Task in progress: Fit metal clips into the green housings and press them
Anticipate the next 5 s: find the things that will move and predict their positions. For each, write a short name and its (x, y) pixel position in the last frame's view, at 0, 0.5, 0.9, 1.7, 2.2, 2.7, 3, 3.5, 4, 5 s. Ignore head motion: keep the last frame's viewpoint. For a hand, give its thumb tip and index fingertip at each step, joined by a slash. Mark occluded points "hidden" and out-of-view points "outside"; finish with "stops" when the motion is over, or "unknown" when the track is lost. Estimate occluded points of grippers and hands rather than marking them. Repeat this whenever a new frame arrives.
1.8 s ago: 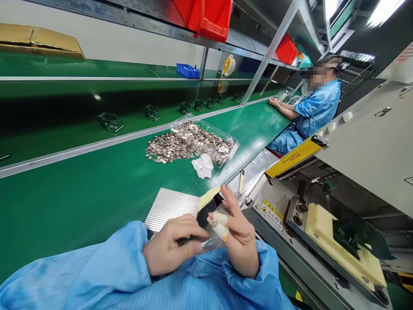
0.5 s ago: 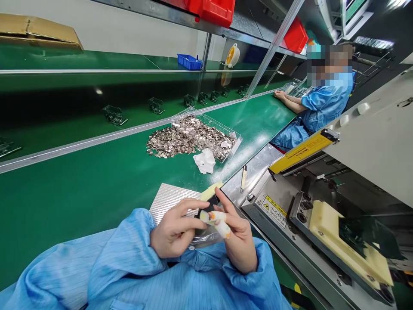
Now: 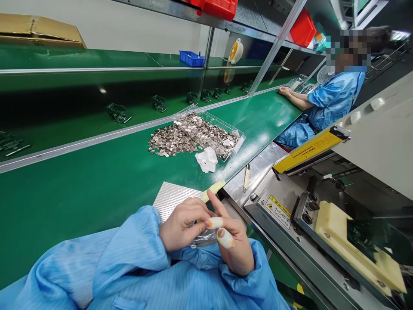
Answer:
green plastic housing: (118, 113) (118, 113) (118, 113) (118, 113) (118, 113) (118, 113) (118, 113) (118, 113) (118, 113) (25, 127)
left hand: (211, 223)/(212, 227) (200, 222)/(206, 222) (209, 235)/(212, 223) (207, 224)/(206, 227) (205, 221)/(209, 224) (207, 227)/(208, 230) (209, 229)/(207, 228) (201, 216)/(207, 211) (154, 196)/(165, 185) (57, 138)/(22, 130)
right hand: (214, 230)/(205, 224) (198, 247)/(190, 238) (209, 236)/(196, 221) (212, 252)/(204, 210) (209, 258)/(200, 238) (207, 250)/(193, 236) (210, 244)/(195, 237) (204, 233)/(193, 212) unknown

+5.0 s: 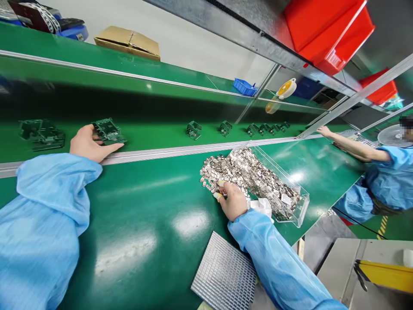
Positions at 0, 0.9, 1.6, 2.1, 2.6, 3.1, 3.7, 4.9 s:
green plastic housing: (108, 132) (220, 219) (252, 251) (249, 261) (272, 294) (278, 302) (270, 296) (270, 302)
small metal clip: hidden hidden (251, 277) (252, 269) (264, 284) (253, 281) hidden hidden
left hand: (126, 145)/(103, 132) (235, 237)/(214, 207) (260, 266)/(233, 234) (251, 268)/(228, 235) (259, 297)/(246, 250) (254, 297)/(250, 255) (247, 277)/(243, 255) (257, 295)/(248, 263)
right hand: (220, 195)/(218, 191) (240, 229)/(240, 216) (253, 284)/(247, 279) (255, 281)/(249, 277) (270, 291)/(267, 289) (260, 295)/(256, 282) (258, 293)/(255, 281) outside/(265, 306)

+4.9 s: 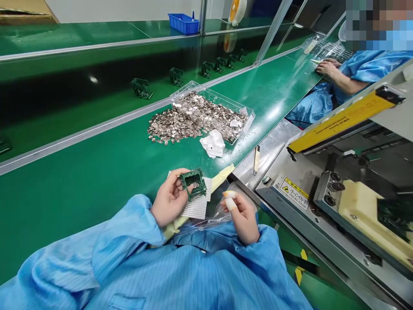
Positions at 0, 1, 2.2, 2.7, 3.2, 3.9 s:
green plastic housing: (193, 183) (205, 187) (200, 182) (200, 184) (202, 186) (241, 210)
left hand: (198, 189)/(192, 175) (206, 189)/(203, 177) (201, 185)/(198, 174) (198, 187)/(197, 174) (197, 188)/(198, 176) (234, 208)/(243, 187)
right hand: (221, 200)/(218, 197) (208, 206)/(203, 216) (226, 203)/(222, 199) (209, 192)/(203, 188) (203, 187)/(206, 181) (258, 245)/(268, 186)

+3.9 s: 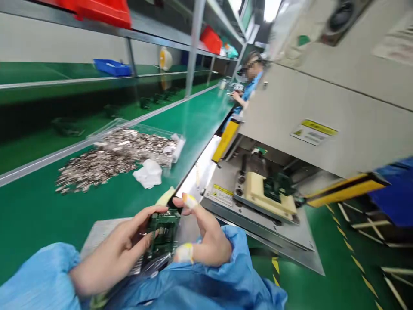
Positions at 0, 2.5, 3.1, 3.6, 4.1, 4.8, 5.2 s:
green plastic housing: (277, 187) outside (13, 145) stops
green plastic housing: outside outside outside outside (87, 205) (107, 215) (111, 219)
small metal clip: hidden hidden hidden (101, 184) (130, 211) (127, 221) hidden
left hand: (160, 233)/(169, 208) (1, 154)/outside outside outside (116, 218)/(105, 205) (124, 226)/(113, 206) (119, 224)/(117, 207)
right hand: (173, 261)/(180, 201) (130, 170)/(130, 175) (112, 160)/(116, 159) (93, 186)/(104, 182) (128, 216)/(135, 206) (133, 216)/(141, 207) (133, 221)/(141, 212)

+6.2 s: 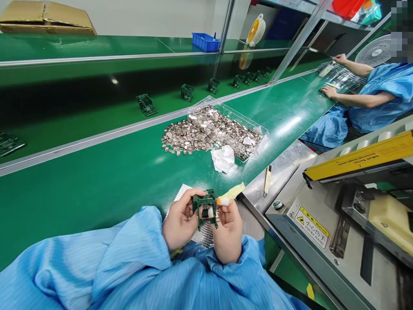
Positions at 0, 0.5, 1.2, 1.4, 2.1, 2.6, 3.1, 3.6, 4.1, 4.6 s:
green plastic housing: (206, 209) (206, 200) (207, 195) (208, 195) (210, 197) (216, 200) (216, 201) (214, 203) (213, 202) (209, 199)
left hand: (206, 210)/(205, 197) (212, 205)/(205, 191) (214, 198)/(206, 185) (214, 199)/(207, 187) (210, 200)/(208, 188) (208, 203)/(211, 190) (206, 205)/(211, 192) (210, 205)/(211, 193) (208, 204)/(211, 193) (212, 204)/(211, 190)
right hand: (207, 209)/(214, 203) (233, 224)/(229, 218) (219, 225)/(216, 234) (224, 226)/(222, 237) (229, 212)/(227, 212) (223, 215)/(217, 205) (222, 214)/(215, 203) (219, 211)/(215, 202) (217, 210)/(213, 199) (235, 210)/(236, 193)

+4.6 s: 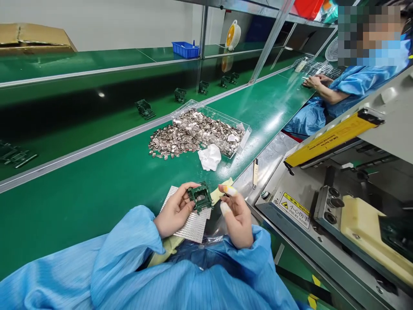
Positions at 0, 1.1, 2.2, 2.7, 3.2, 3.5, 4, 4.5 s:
green plastic housing: (397, 235) outside (253, 218) (257, 207) (109, 123) (118, 121) stops
green plastic housing: (200, 197) outside (378, 228) hidden hidden hidden hidden hidden
green plastic housing: (18, 157) (18, 157) (18, 157) (18, 157) (18, 157) (18, 157) (18, 157) (33, 137)
small metal clip: hidden hidden hidden hidden hidden hidden (179, 145) (220, 189)
left hand: (199, 201)/(199, 187) outside (263, 231)/(270, 211) (258, 221)/(266, 197) (113, 121)/(97, 112) (85, 134)/(57, 122) (60, 152)/(15, 139) (63, 146)/(40, 146)
right hand: (222, 204)/(221, 188) outside outside unknown

